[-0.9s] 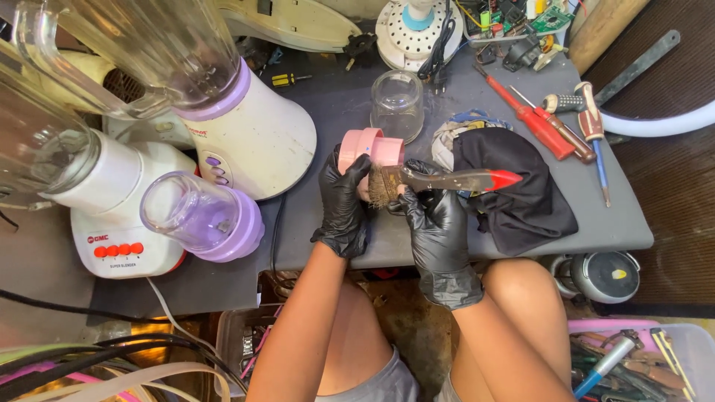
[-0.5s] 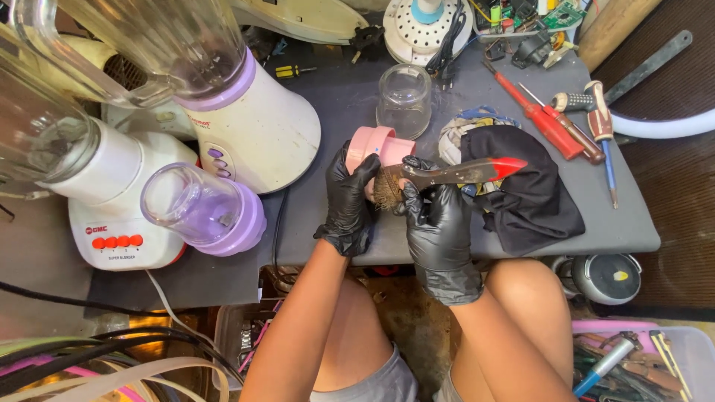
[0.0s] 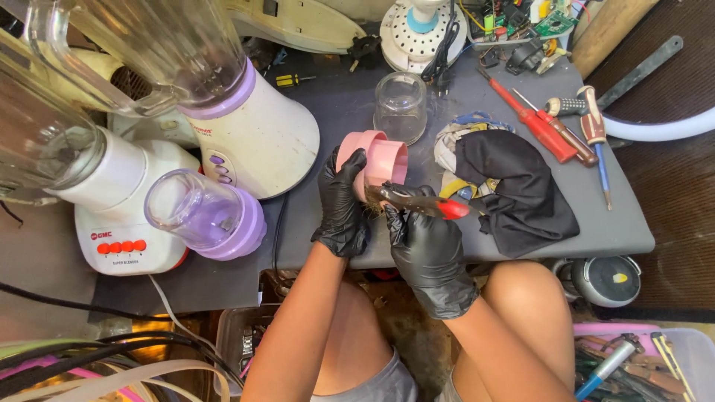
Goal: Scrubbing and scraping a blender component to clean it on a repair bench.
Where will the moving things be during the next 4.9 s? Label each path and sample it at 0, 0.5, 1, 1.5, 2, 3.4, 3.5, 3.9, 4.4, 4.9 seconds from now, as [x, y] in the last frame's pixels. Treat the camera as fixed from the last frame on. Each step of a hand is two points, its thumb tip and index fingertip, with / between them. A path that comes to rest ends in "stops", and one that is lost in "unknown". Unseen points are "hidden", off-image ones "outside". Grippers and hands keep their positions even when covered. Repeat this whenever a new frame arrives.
pink blender blade base: [372, 163] [371, 163] [375, 162] [367, 161] [368, 163] [362, 174] [364, 174] [363, 172] [359, 174] [369, 181]
paintbrush with red-tipped handle: [417, 202] [400, 211] [409, 227] [396, 219] [406, 219] [468, 180] [459, 187] [456, 185] [484, 184] [484, 181]
left hand: [367, 150]/[360, 138] [357, 144]/[352, 137] [370, 139]/[375, 135] [341, 135]/[349, 130] [332, 140]/[342, 134] [323, 148]/[332, 154] [324, 148]/[334, 154] [320, 149]/[329, 155] [316, 152]/[327, 158] [325, 153]/[333, 161]
right hand: [381, 201]/[401, 200] [394, 216]/[400, 193] [388, 209]/[398, 189] [385, 212]/[395, 196] [400, 204]/[411, 195] [419, 169]/[423, 202] [415, 175]/[414, 209] [415, 182]/[411, 205] [432, 166]/[443, 157] [431, 168]/[445, 153]

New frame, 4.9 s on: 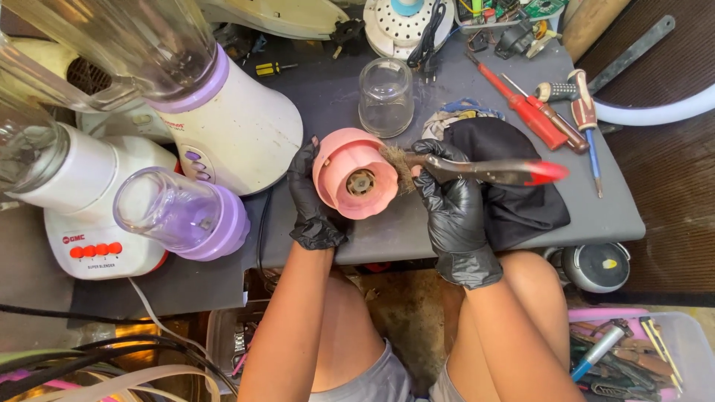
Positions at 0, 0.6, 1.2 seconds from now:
pink blender blade base: [355, 173] [360, 176] [338, 169]
paintbrush with red-tipped handle: [474, 171] [439, 180] [440, 171]
left hand: [309, 145]/[317, 154] [334, 150]/[340, 139] [293, 147]/[307, 145]
right hand: [418, 159]/[433, 143] [401, 176]/[407, 164] [380, 160]/[386, 159]

